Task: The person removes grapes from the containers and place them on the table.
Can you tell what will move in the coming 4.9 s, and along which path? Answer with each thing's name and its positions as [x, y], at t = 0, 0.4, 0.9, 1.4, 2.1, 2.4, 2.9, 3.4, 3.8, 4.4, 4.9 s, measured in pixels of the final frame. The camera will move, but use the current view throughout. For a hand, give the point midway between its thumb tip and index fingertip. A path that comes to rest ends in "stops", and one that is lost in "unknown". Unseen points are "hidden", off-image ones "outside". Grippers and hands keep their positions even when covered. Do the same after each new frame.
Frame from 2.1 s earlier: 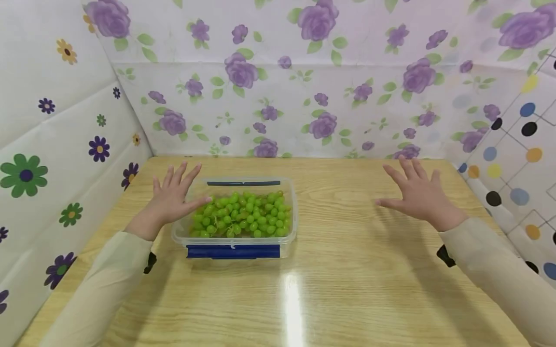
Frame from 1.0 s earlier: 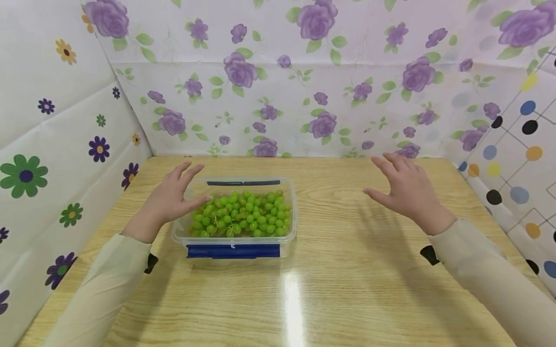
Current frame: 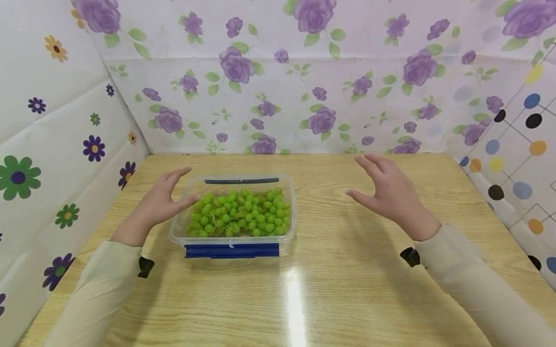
left hand: [195, 181] [193, 183] [194, 186] [192, 186] [188, 187] [187, 190] stops
right hand: [347, 176] [340, 177] [326, 180] [309, 184] [289, 187] [282, 187] [272, 186] [265, 185] [263, 185] [258, 189] [257, 190]

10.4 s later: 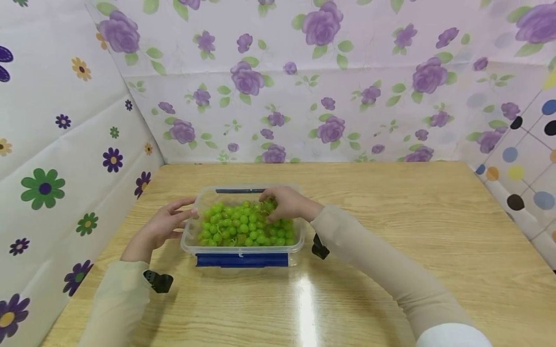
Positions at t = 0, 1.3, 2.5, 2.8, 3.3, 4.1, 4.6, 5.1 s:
bunch of green grapes: [281, 226] [277, 222] [276, 214] [277, 211] [279, 206] [283, 195] [294, 189] [307, 187]
right hand: [261, 210] [261, 208] [268, 200] [270, 197] [275, 192] [281, 180] [293, 173] [307, 170]

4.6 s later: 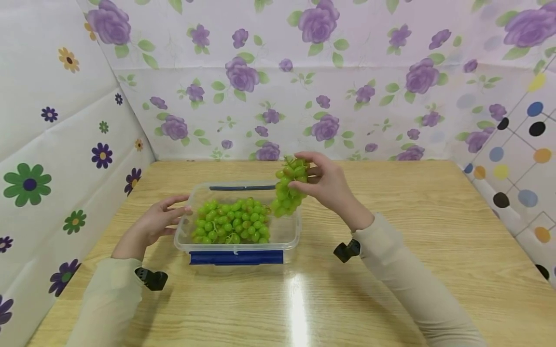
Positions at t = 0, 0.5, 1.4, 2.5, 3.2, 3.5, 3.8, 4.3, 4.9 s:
bunch of green grapes: [289, 186] [302, 184] [317, 190] [326, 212] [329, 223] [329, 222] stops
right hand: [289, 171] [302, 168] [319, 175] [322, 198] [324, 205] [326, 204] [327, 203] stops

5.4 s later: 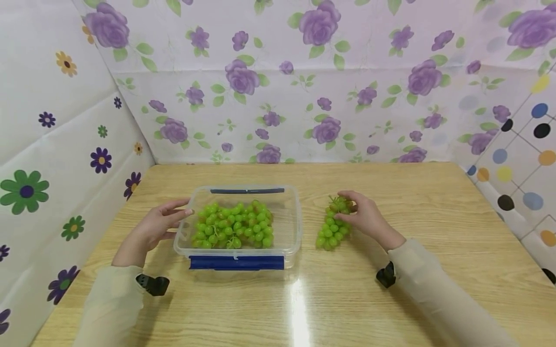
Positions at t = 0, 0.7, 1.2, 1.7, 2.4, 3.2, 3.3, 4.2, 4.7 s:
right hand: [332, 204] [333, 204] [335, 204] [334, 203] [324, 200] [303, 193] [300, 192] [271, 198] [264, 200]

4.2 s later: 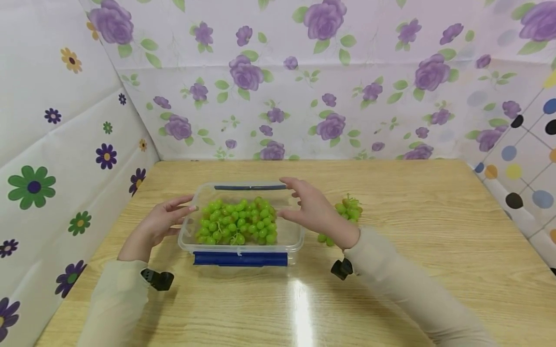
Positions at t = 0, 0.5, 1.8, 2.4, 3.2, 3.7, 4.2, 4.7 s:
right hand: [275, 194] [268, 196] [256, 198] [253, 202] [252, 204] [254, 205] [255, 209] [255, 212]

